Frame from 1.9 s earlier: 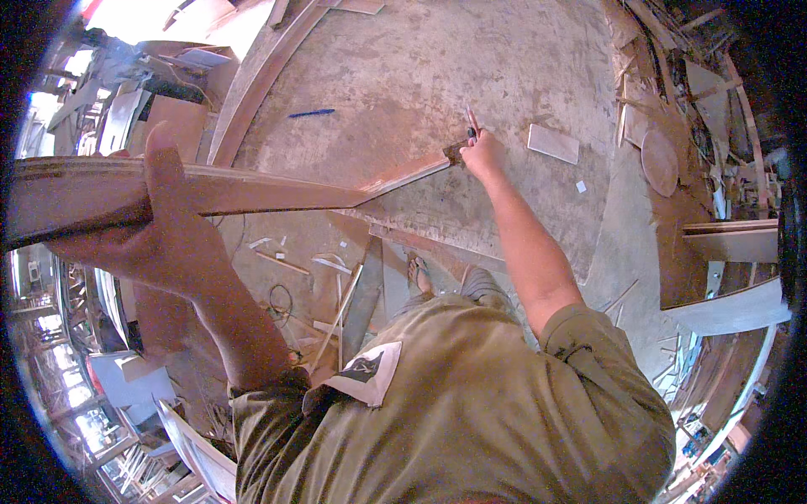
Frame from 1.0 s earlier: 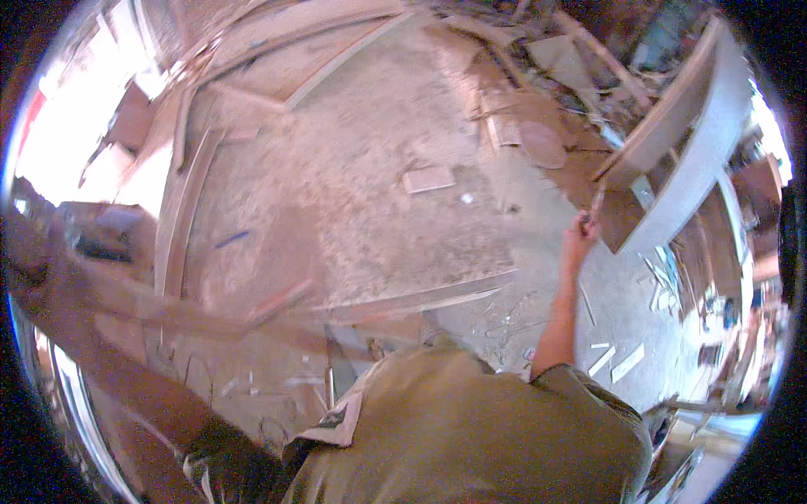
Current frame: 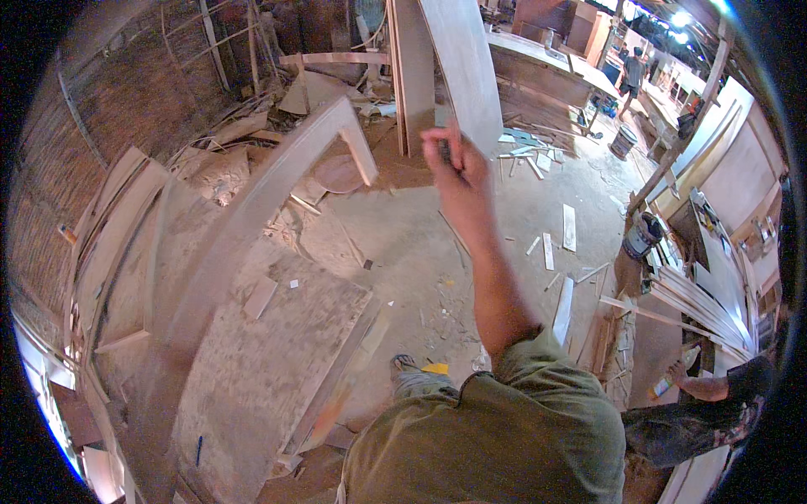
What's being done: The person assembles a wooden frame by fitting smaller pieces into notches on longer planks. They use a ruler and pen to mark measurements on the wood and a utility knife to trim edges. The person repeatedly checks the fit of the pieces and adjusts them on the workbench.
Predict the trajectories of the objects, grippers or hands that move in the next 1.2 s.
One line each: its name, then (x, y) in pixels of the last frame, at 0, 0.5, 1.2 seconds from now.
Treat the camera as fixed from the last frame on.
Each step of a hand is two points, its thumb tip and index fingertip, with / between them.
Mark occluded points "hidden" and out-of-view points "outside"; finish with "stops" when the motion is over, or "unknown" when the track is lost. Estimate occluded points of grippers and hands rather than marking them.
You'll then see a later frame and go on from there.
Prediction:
long curved wooden frame with two short legs: (208, 277) (316, 273) (313, 215)
red utility knife: (454, 145) (332, 211) (412, 174)
left hand: (178, 406)/(141, 366) (215, 363)/(220, 311) (195, 244)/(200, 199)
right hand: (423, 146)/(428, 142) (354, 236)/(371, 235) (418, 211)/(428, 215)

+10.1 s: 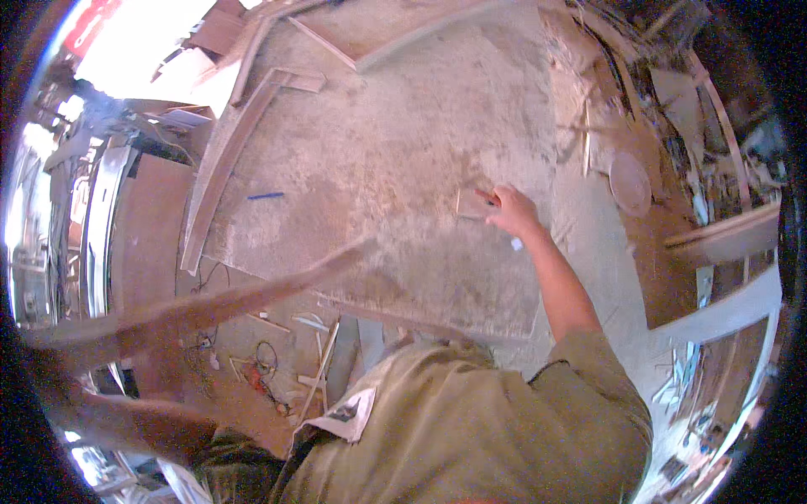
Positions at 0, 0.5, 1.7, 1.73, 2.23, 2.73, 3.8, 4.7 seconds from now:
long curved wooden frame with two short legs: hidden hidden (252, 279) (255, 278) (222, 362) (180, 419) (363, 324) (336, 120)
curved wooden frame with notched corner: (227, 157) (227, 157) (227, 157) (227, 157) (227, 157) (227, 157) (227, 157) (227, 178)
red utility knife: (489, 198) (456, 64) stops
small rectangular plywood block: (474, 204) (457, 83) (463, 75) stops
right hand: (488, 220)/(500, 196) (430, 84)/(448, 54) (394, 352)/(372, 332) (402, 356)/(383, 335) (382, 432)/(371, 381) (324, 445)/(298, 386) (516, 398)/(550, 387) (410, 264)/(431, 225)

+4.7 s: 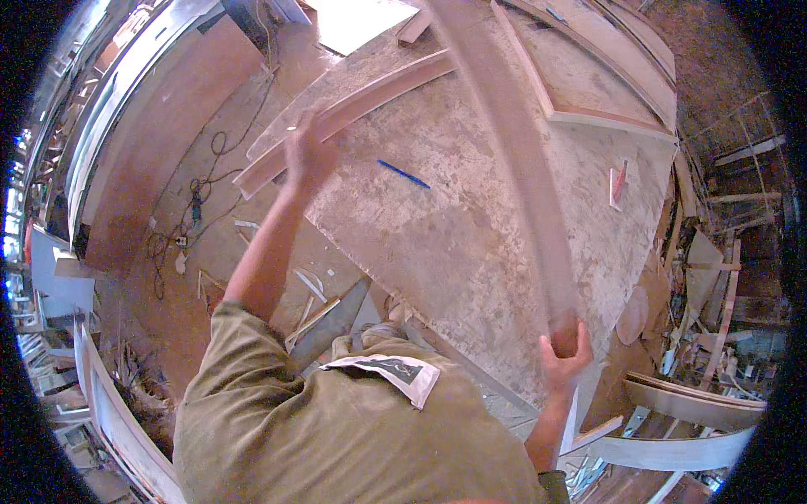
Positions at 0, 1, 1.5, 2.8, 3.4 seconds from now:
long curved wooden frame with two short legs: (523, 157) (574, 132) (556, 137) (566, 167) (566, 167)
curved wooden frame with notched corner: (347, 111) (332, 133) (341, 156) (419, 249) (397, 198)
left hand: (357, 139)/(337, 109) (268, 191)/(264, 198) (271, 252)/(273, 260) (370, 322)/(365, 317) (298, 340)/(309, 350)
right hand: (543, 342)/(573, 321) (587, 187)/(605, 180) (559, 166)/(577, 138) (472, 309)/(484, 314) (481, 254)/(501, 252)

